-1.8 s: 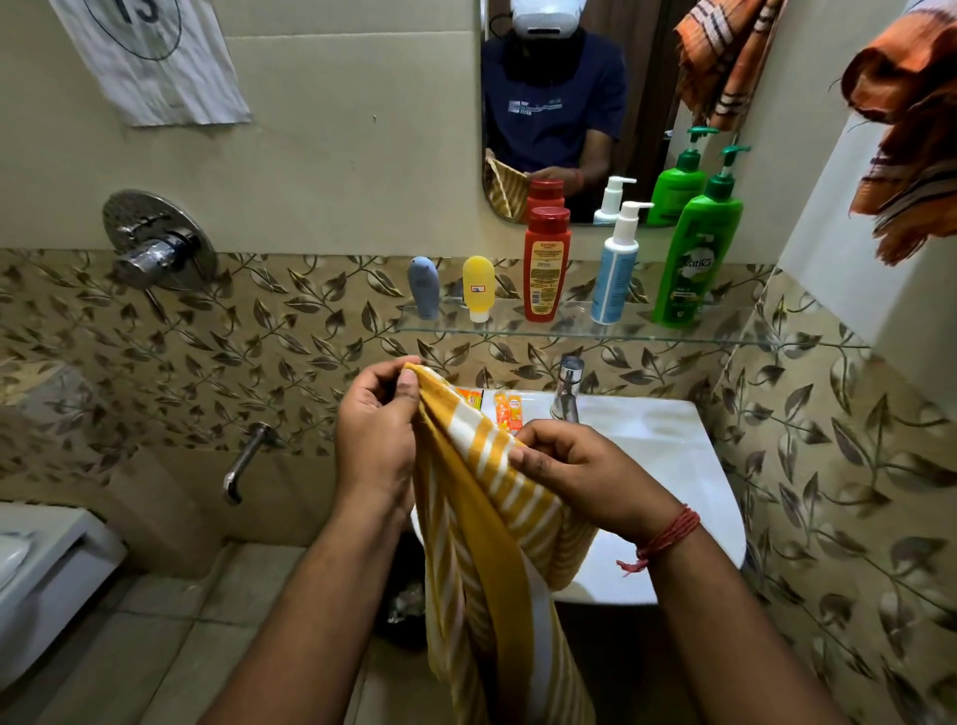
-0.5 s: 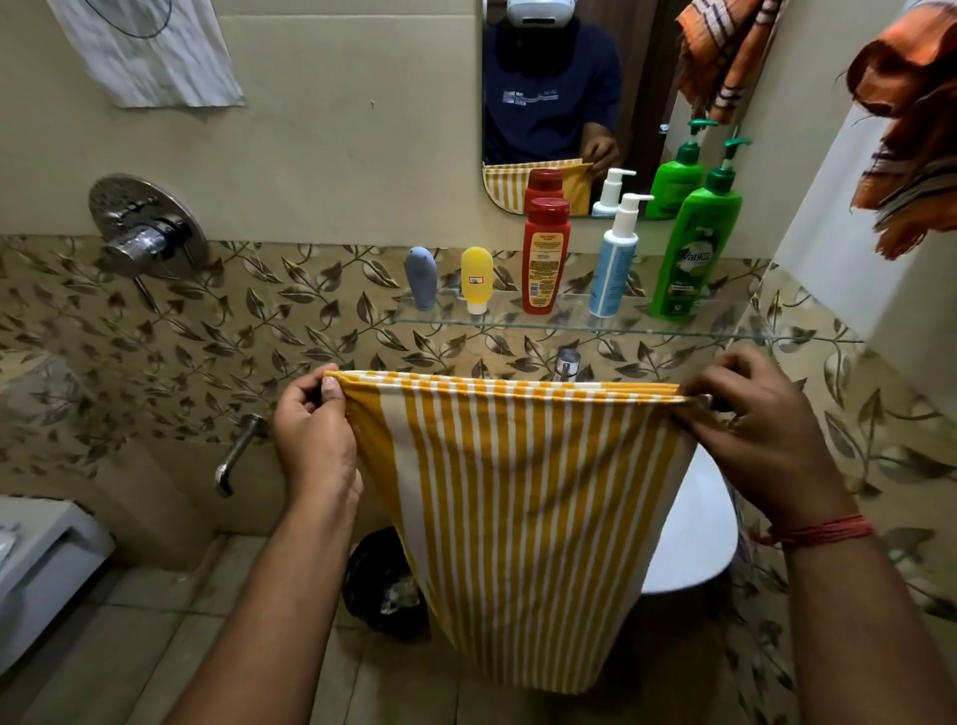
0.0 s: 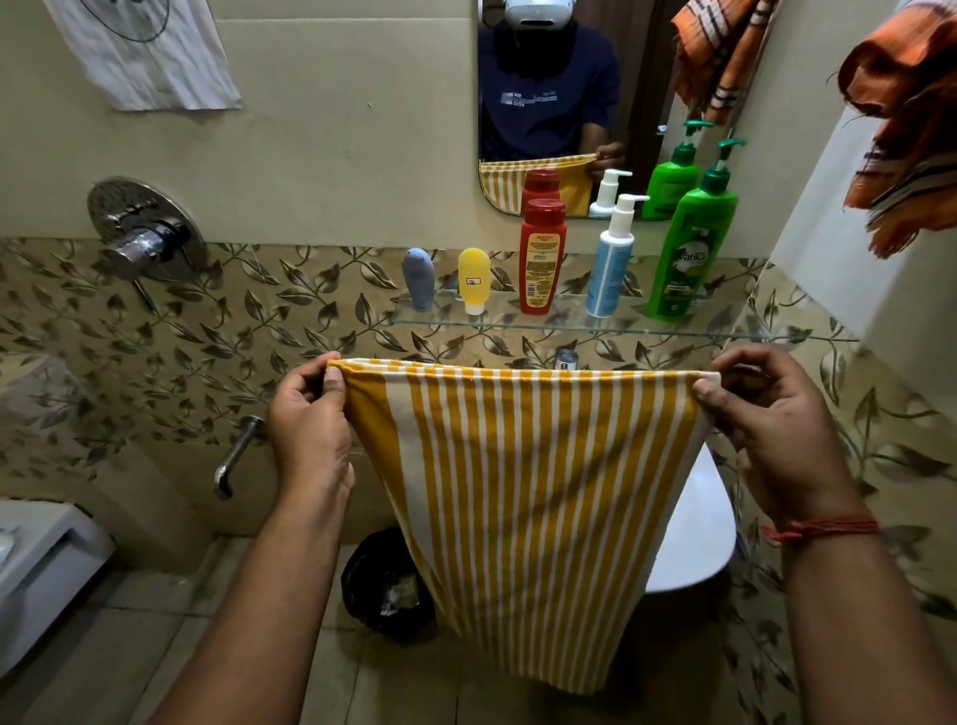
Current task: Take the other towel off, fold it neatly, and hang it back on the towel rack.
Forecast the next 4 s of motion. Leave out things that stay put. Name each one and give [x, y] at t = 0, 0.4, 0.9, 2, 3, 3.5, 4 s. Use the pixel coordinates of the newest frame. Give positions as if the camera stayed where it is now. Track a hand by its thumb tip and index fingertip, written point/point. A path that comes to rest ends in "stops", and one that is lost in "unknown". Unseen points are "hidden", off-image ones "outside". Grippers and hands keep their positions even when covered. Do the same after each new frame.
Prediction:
yellow and white striped towel: [531, 508] [534, 507] [504, 545] [493, 536] [529, 511] [527, 495] [536, 488]
left hand: [332, 371]/[329, 350] [359, 362]/[350, 345] [486, 364]/[477, 351] [459, 390]/[459, 367] [441, 376]/[438, 347] [449, 354]/[443, 324] [498, 373]/[490, 335]
right hand: [695, 386]/[715, 368] [687, 382]/[686, 364] [530, 421]/[513, 385] [521, 488]/[536, 446] [599, 414]/[595, 395] [609, 373]/[617, 346] [589, 396]/[594, 359]

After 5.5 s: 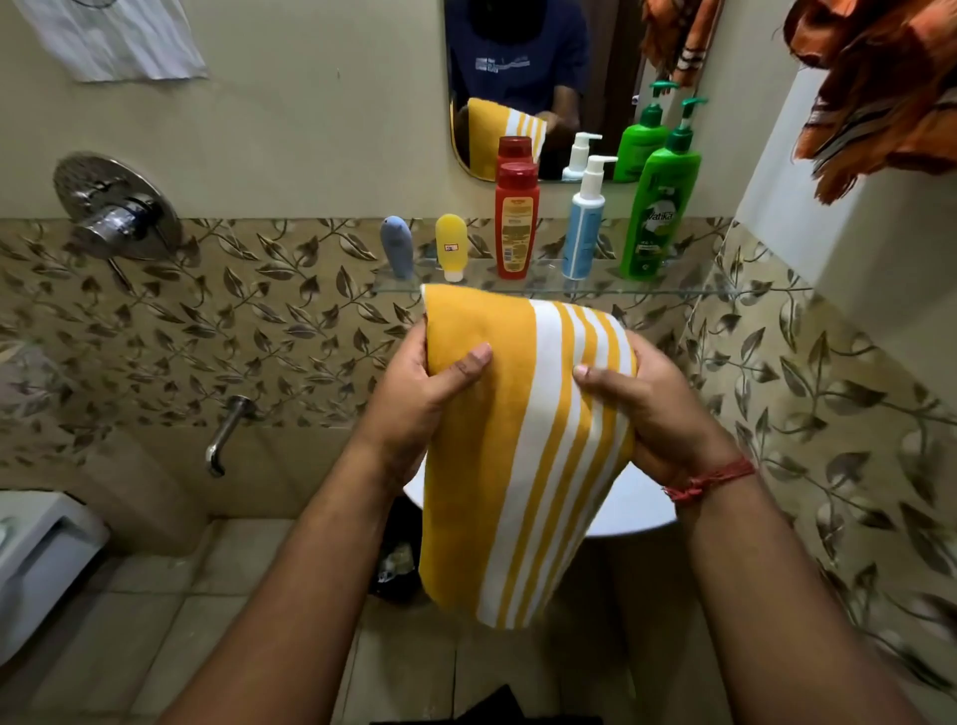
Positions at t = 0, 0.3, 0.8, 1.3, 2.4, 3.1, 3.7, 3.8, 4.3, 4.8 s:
yellow and white striped towel: [516, 448] [505, 478] [502, 451] [527, 427] outside outside outside outside outside outside
left hand: [495, 349]/[469, 315] [482, 343]/[431, 320] [446, 349]/[422, 304] [474, 330]/[465, 274] outside unknown
right hand: [569, 375]/[576, 331] [571, 412]/[581, 324] [567, 360]/[594, 297] [595, 340]/[610, 285] unknown

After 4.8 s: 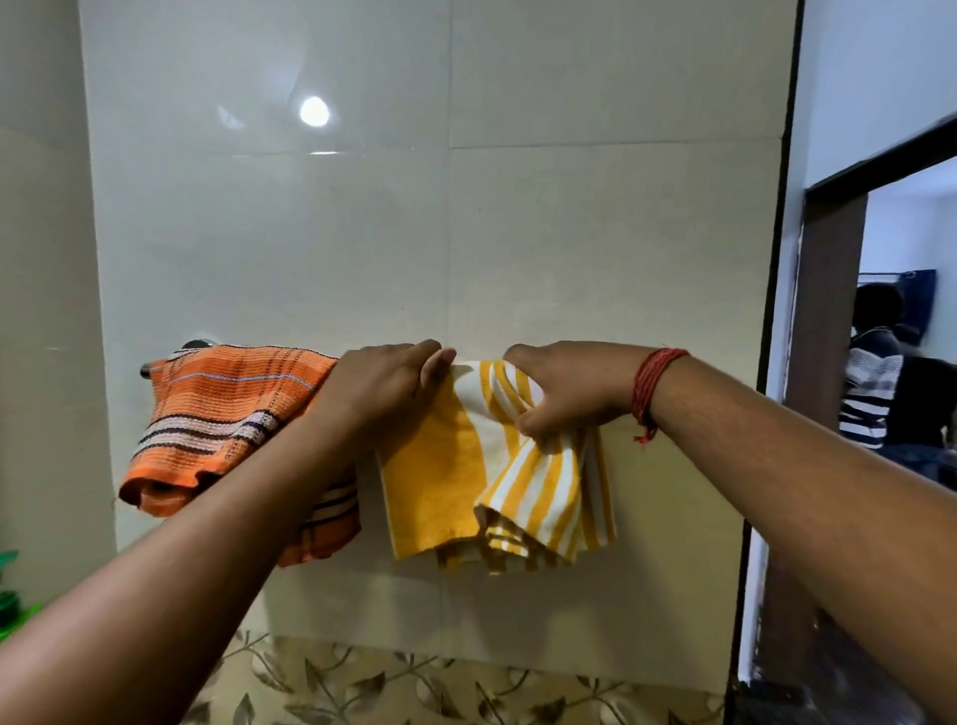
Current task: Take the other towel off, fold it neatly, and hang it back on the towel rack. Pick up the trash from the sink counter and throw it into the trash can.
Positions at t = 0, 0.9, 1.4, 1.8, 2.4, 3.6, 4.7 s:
yellow and white striped towel: [490, 460] [451, 434] [451, 434] [451, 434] hidden hidden hidden
left hand: [453, 354]/[435, 373] [434, 445]/[422, 399] outside outside unknown
right hand: [518, 426]/[513, 379] [470, 458]/[452, 420] outside/[308, 721] outside outside outside unknown

